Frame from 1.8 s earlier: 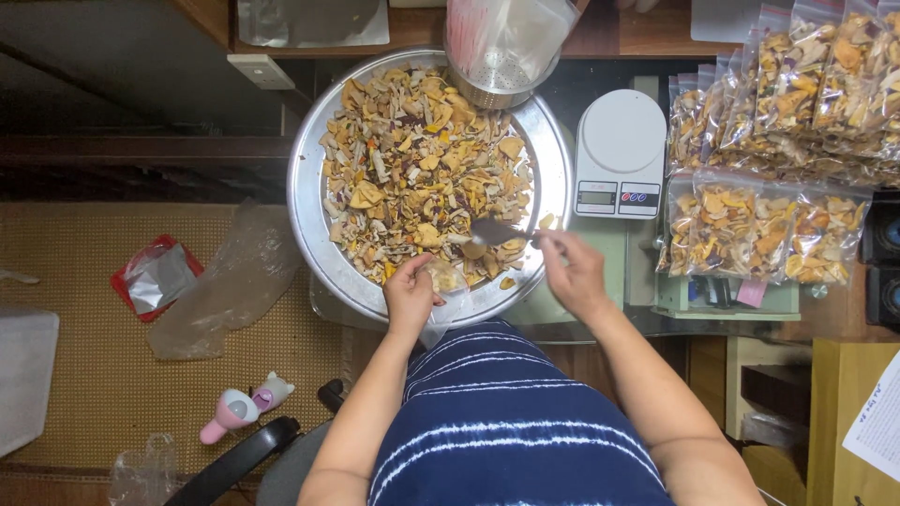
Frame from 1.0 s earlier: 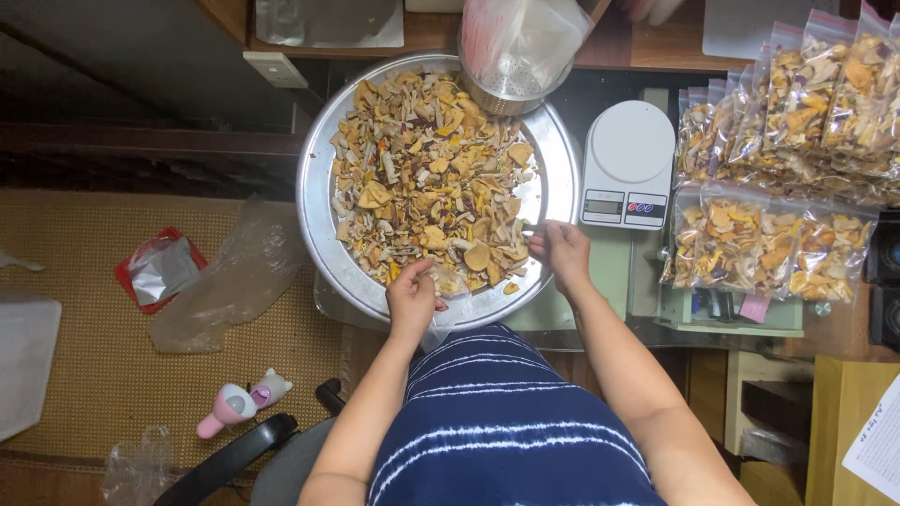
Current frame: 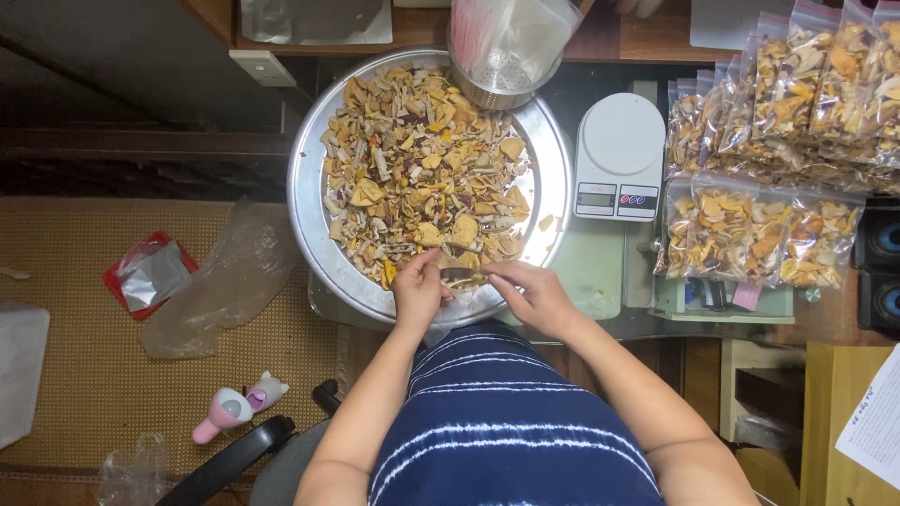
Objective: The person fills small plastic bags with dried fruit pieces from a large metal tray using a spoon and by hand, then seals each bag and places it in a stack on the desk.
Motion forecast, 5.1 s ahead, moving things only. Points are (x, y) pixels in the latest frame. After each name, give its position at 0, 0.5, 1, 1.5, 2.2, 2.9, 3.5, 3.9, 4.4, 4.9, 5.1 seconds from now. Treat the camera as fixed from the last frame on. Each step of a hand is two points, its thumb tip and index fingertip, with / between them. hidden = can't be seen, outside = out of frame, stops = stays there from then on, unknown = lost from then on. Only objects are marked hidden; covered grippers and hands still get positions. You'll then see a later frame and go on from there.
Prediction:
metal spoon: (478, 273) (562, 196) (516, 227) (527, 231) (459, 281) (531, 255) (514, 240) (501, 251) (461, 280) (565, 199) (542, 216)
right hand: (494, 277)/(481, 269) (570, 205)/(566, 194) (545, 220)/(538, 219) (556, 222)/(544, 222) (472, 286)/(461, 276) (554, 242)/(550, 249) (552, 233)/(542, 233) (527, 239)/(517, 238) (474, 288)/(464, 281) (578, 208)/(577, 200) (562, 217)/(558, 214)

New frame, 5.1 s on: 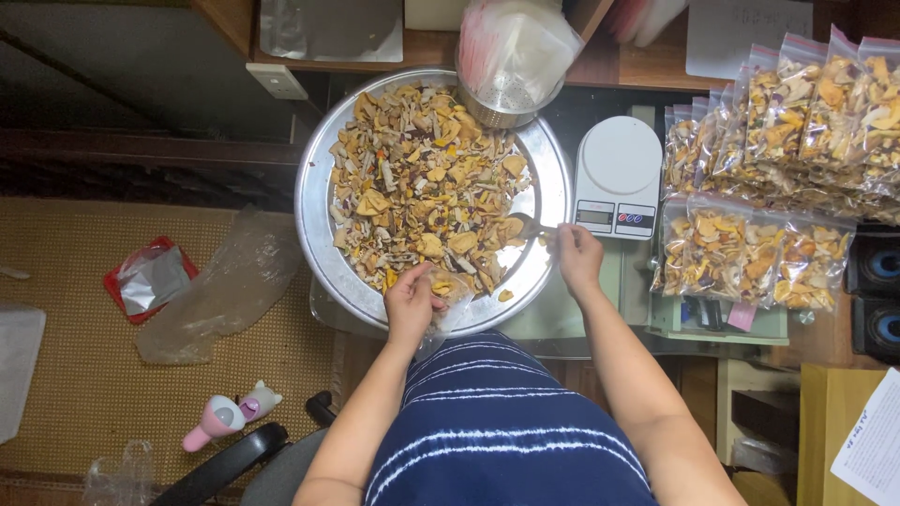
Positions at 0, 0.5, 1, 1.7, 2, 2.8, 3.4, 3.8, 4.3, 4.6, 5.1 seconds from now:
metal spoon: (543, 229) (533, 238) (466, 294) (501, 258) stops
small clear zip bag of dried fruit: (446, 301) (448, 301) (449, 300) (388, 302) (402, 291) (464, 271) (453, 287) (463, 295) (486, 309) (490, 313) (503, 325)
left hand: (425, 281)/(428, 261) (426, 279)/(427, 260) (426, 275)/(429, 258) (350, 275)/(362, 258) (378, 277)/(387, 245) (418, 268)/(435, 236) (399, 264)/(404, 250) (415, 278)/(425, 275) (456, 309)/(461, 299) (474, 318)/(473, 290) (493, 325)/(495, 308)
right hand: (562, 230)/(558, 228) (567, 236)/(557, 233) (480, 306)/(470, 298) (512, 270)/(511, 260) (492, 293)/(488, 281) (524, 284)/(519, 293) (514, 295)/(513, 304) (518, 301)/(516, 300) (529, 311)/(527, 308) (530, 316)/(532, 313) (521, 324)/(524, 314)

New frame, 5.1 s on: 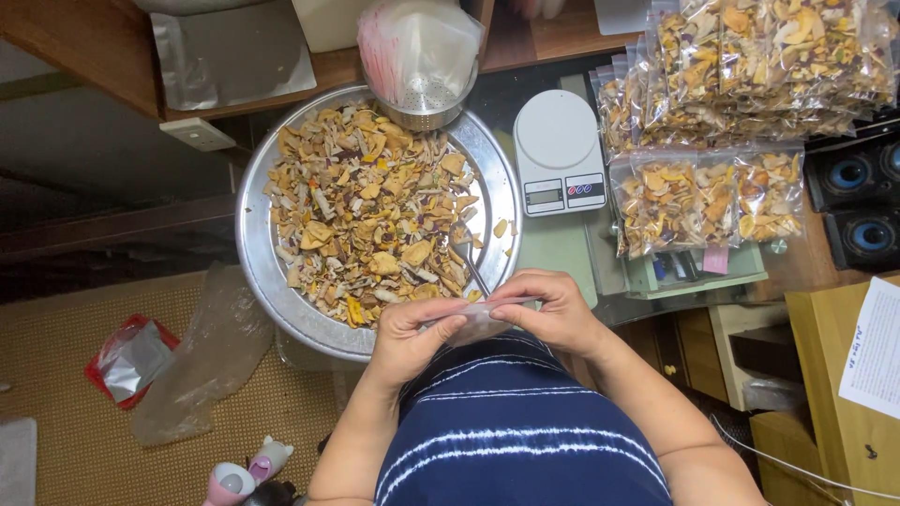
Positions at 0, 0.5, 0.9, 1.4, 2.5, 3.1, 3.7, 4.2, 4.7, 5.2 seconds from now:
small clear zip bag of dried fruit: (475, 320) (477, 331) (479, 333) (482, 327) (559, 138) (554, 149) (554, 149) (552, 149) (461, 257) (439, 260)
left hand: (466, 323)/(464, 306) (473, 331)/(470, 319) (475, 326)/(474, 317) (471, 331)/(476, 317) (450, 304)/(444, 269) (451, 306)/(448, 277) (460, 304)/(459, 278) (448, 307)/(449, 282) (408, 301)/(397, 247) (421, 289)/(433, 265)
right hand: (492, 315)/(492, 305) (490, 322)/(492, 316) (490, 320)/(491, 318) (492, 324)/(487, 317) (563, 169)/(559, 164) (572, 233)/(569, 185) (564, 227)/(559, 183) (550, 213)/(554, 189) (502, 216)/(501, 218) (464, 283)/(448, 263)

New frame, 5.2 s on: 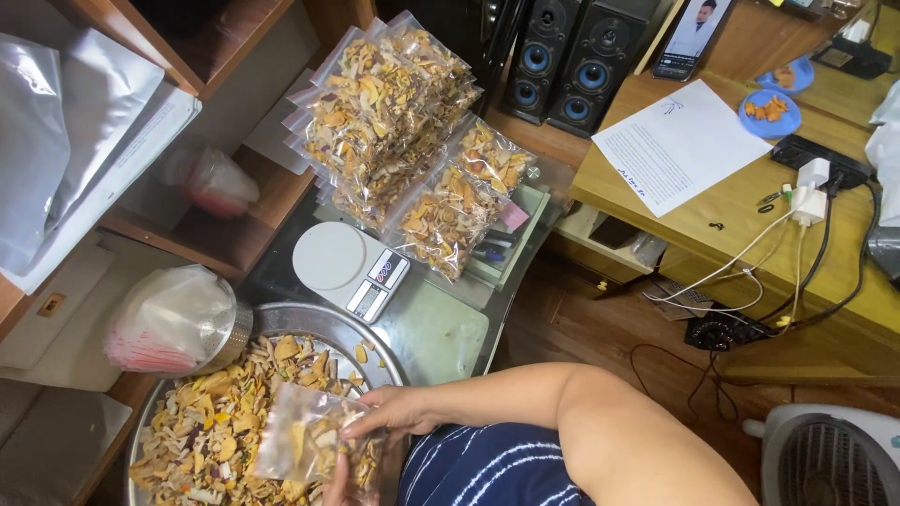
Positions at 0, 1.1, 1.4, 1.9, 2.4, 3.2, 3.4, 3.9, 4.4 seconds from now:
small clear zip bag of dried fruit: (323, 440) (328, 439) (332, 457) (345, 461) (342, 451) (441, 279) (473, 194) (461, 174) (453, 168)
left hand: (347, 464)/(342, 433) (352, 470)/(346, 451) (338, 463)/(332, 437) (319, 461)/(325, 435) (377, 448)/(354, 428) (362, 410)/(370, 393) (385, 380)/(390, 365) (417, 342)/(418, 335) (428, 343)/(429, 337)
right hand: (352, 438)/(344, 425) (369, 446)/(359, 429) (371, 462)/(363, 442) (389, 448)/(387, 432) (385, 437)/(386, 416) (458, 290)/(450, 278) (492, 209)/(487, 195) (476, 192)/(483, 161) (449, 209)/(435, 191)

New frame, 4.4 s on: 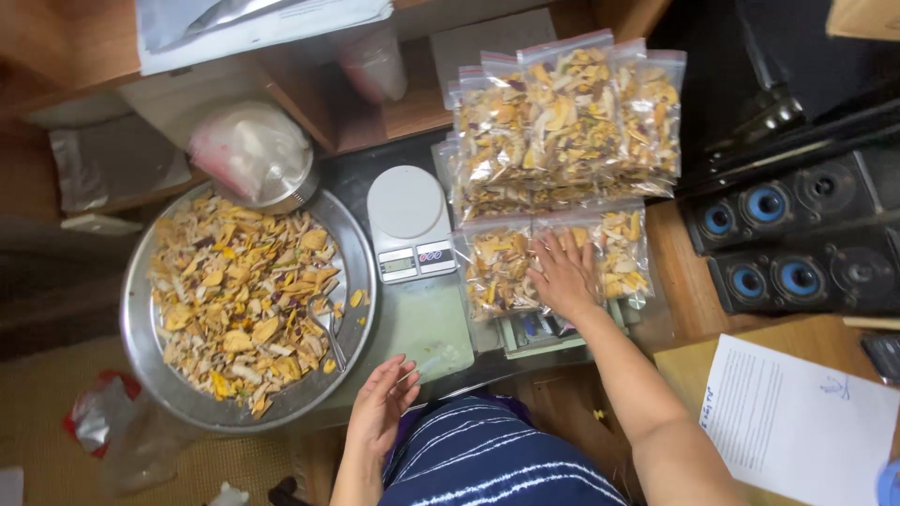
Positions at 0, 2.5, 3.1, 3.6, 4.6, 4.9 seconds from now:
small clear zip bag of dried fruit: (564, 253) (545, 263) stops
small clear zip bag, nearly empty: hidden (254, 138) (234, 356) (263, 360) (257, 387) (255, 388)
right hand: (530, 271)/(538, 241) (256, 157)/(260, 161) (249, 389)/(242, 384) (235, 405)/(226, 395) (280, 404)/(274, 370) (290, 370)/(277, 361)

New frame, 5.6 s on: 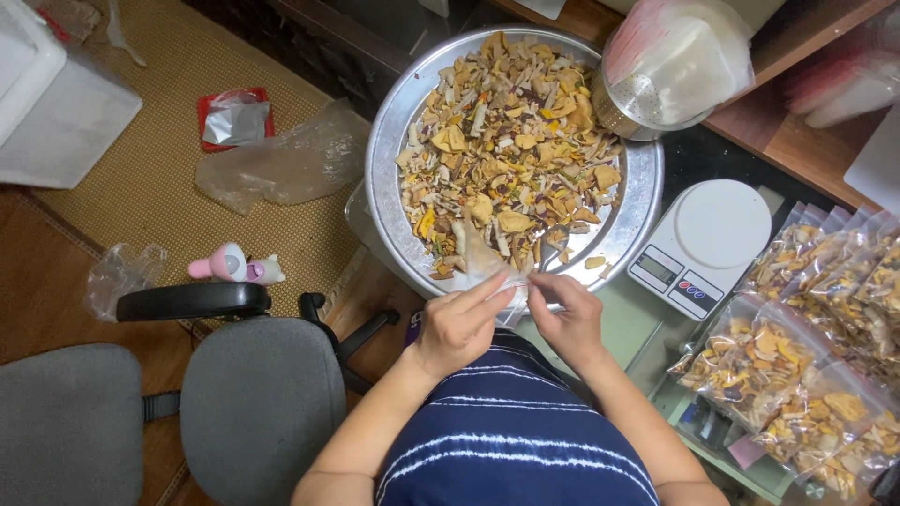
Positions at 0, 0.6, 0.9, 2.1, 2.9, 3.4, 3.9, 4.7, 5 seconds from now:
metal spoon: (546, 254) (541, 265) (550, 256) (643, 181) (591, 230) (569, 256) (583, 226) (567, 237) (577, 237)
small clear zip bag, nearly empty: (492, 271) (466, 306) (472, 315) (458, 306) (478, 300) (486, 297) (477, 286) stops
left hand: (482, 300)/(511, 290) (445, 281)/(465, 274) (453, 288)/(473, 281) (440, 283)/(457, 272) (464, 275)/(480, 262) (479, 258)/(486, 239) (469, 258)/(471, 233) stops
right hand: (531, 287)/(528, 276) (525, 303)/(552, 275) (549, 296)/(563, 275) (652, 192)/(652, 181) (616, 230)/(606, 227) (594, 252)/(583, 247) (610, 237)/(602, 226) (597, 234)/(588, 229) (607, 238)/(595, 232)

